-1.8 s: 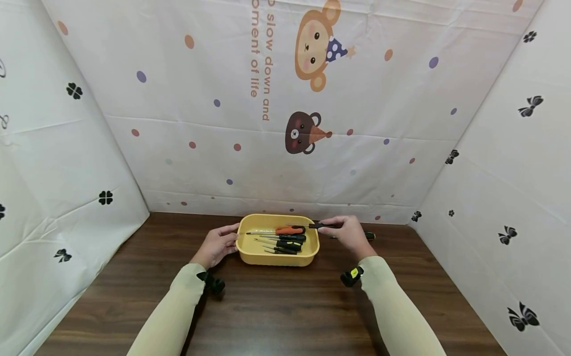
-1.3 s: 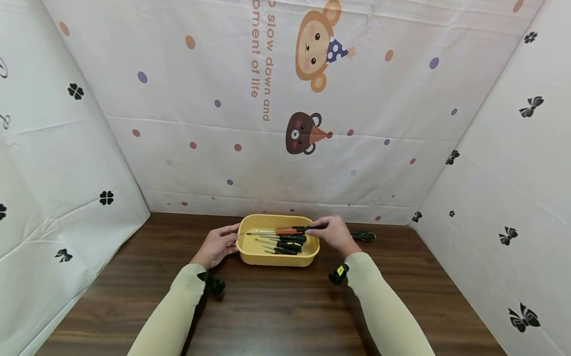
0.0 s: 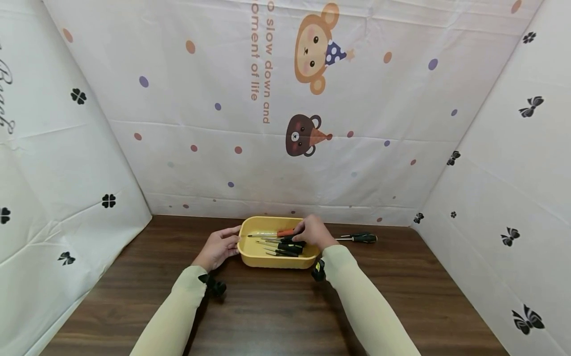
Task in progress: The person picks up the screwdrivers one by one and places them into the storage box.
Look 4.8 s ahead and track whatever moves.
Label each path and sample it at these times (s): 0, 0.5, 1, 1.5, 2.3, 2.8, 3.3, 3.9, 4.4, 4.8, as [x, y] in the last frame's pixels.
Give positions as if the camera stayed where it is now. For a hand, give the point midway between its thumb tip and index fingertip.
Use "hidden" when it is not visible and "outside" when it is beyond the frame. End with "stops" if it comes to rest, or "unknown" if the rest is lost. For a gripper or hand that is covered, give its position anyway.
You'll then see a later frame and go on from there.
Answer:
right hand: [294, 240] [294, 242] [292, 243] [293, 243] [299, 232] [313, 230] [337, 231] [359, 233] [364, 236] [366, 239]

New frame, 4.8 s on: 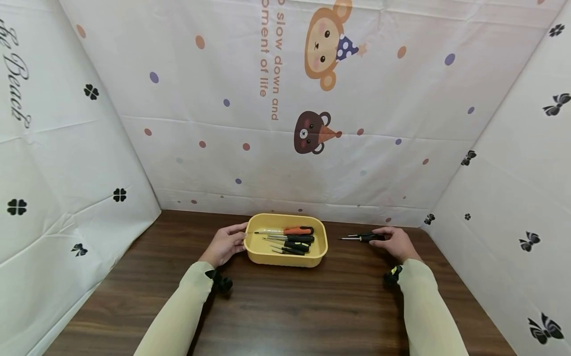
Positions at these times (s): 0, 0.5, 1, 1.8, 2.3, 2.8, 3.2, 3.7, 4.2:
black and yellow screwdriver: [363, 238] [363, 240] [362, 240] [363, 241] [363, 241] [360, 243] [357, 239] [346, 231] [322, 234]
right hand: [375, 239] [376, 243] [377, 247] [378, 247] [378, 247] [375, 249] [372, 245] [362, 238] [337, 239]

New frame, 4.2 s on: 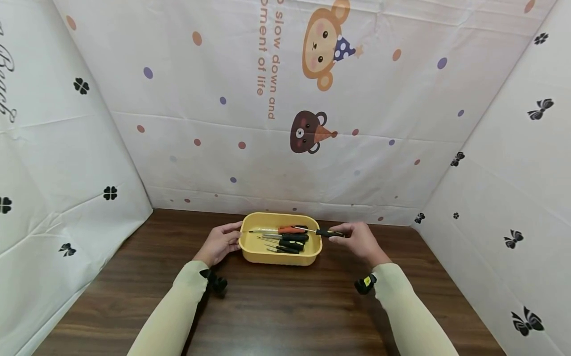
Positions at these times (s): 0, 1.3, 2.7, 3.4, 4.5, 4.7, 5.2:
black and yellow screwdriver: [319, 232] [285, 242] [281, 246] stops
right hand: [332, 238] [298, 245] [293, 249] [294, 250] [317, 232] [326, 228] [348, 225]

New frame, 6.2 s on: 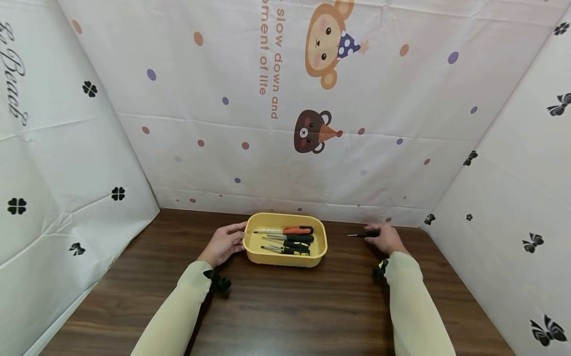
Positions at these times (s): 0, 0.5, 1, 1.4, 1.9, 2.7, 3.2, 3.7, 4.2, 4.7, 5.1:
small black screwdriver: [364, 234] [361, 235] [361, 235] [359, 236] [354, 233] [338, 230] [319, 230] [302, 231] [291, 233] [287, 234] [285, 236]
right hand: [369, 236] [368, 238] [369, 240] [369, 240] [363, 237] [344, 234] [329, 234] [312, 234] [303, 235] [299, 236] [298, 237]

